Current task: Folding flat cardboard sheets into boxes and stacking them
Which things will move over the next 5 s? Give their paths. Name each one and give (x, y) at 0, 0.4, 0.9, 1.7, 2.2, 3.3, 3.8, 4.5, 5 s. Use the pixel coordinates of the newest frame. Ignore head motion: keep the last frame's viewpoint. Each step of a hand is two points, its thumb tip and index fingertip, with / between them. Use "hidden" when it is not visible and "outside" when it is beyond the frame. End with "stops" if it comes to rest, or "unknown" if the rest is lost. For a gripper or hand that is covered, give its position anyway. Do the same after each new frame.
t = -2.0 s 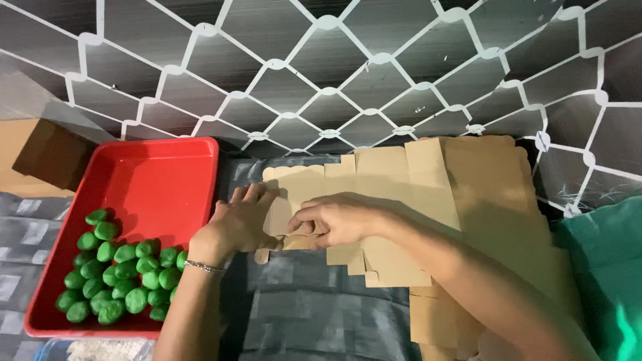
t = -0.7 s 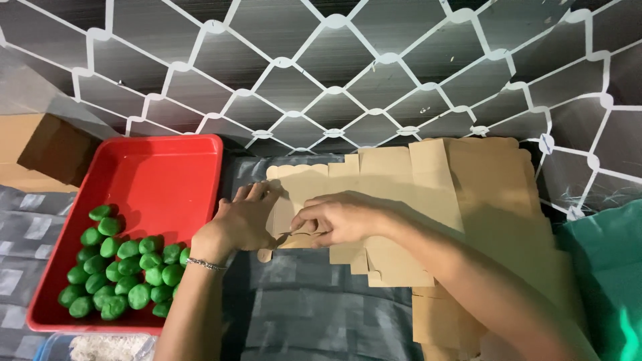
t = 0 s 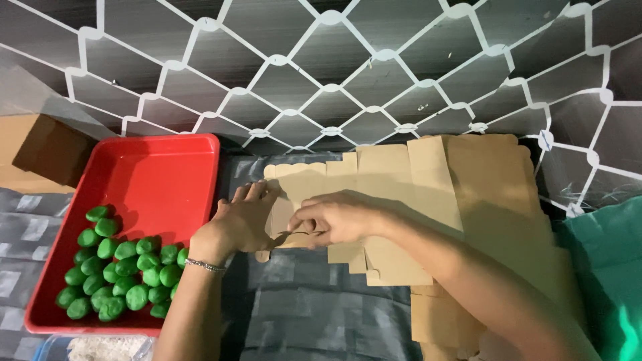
left hand: (284, 245)/(278, 194) (285, 246)/(278, 194) (294, 241)/(277, 196) (282, 237)/(277, 195) (274, 240)/(279, 195) (284, 235)/(278, 195) (286, 234)/(278, 196) (277, 228)/(276, 196) (276, 240)/(278, 196)

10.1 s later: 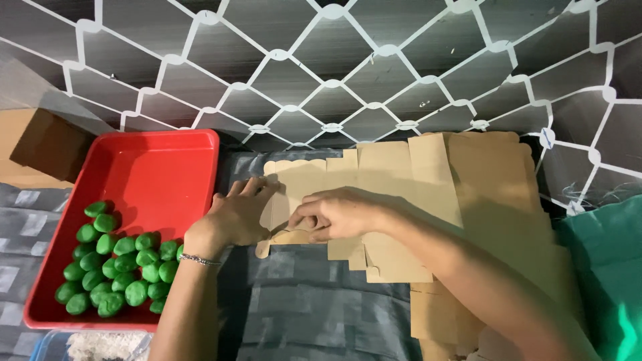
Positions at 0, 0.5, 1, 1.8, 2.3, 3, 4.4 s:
left hand: (270, 239)/(278, 191) (276, 234)/(279, 190) (273, 238)/(276, 190) (283, 239)/(277, 191) (273, 245)/(276, 192) (273, 244)/(276, 194) (284, 238)/(276, 192)
right hand: (312, 240)/(297, 226) (310, 237)/(296, 225) (304, 234)/(295, 224) (312, 236)/(291, 237) (302, 241)/(290, 236) stops

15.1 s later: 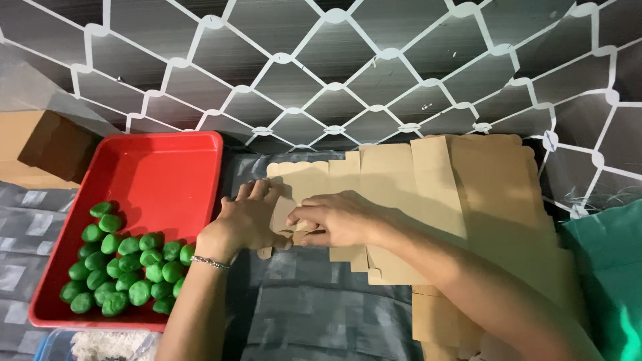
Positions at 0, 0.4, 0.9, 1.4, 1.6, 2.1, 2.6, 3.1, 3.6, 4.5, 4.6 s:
left hand: (292, 245)/(281, 193) (279, 247)/(283, 191) (296, 241)/(282, 194) (291, 242)/(281, 194) (286, 244)/(282, 192) (284, 243)/(281, 191) (286, 242)/(281, 192) (280, 246)/(283, 193) (281, 248)/(283, 192) (296, 240)/(280, 192) (296, 242)/(281, 193)
right hand: (302, 243)/(299, 225) (300, 241)/(294, 225) (305, 245)/(301, 226) (302, 243)/(297, 226) (308, 244)/(299, 226) (307, 244)/(296, 227) (312, 245)/(300, 227) (317, 245)/(301, 225) (309, 246)/(297, 225) (310, 245)/(300, 226) (315, 243)/(302, 225)

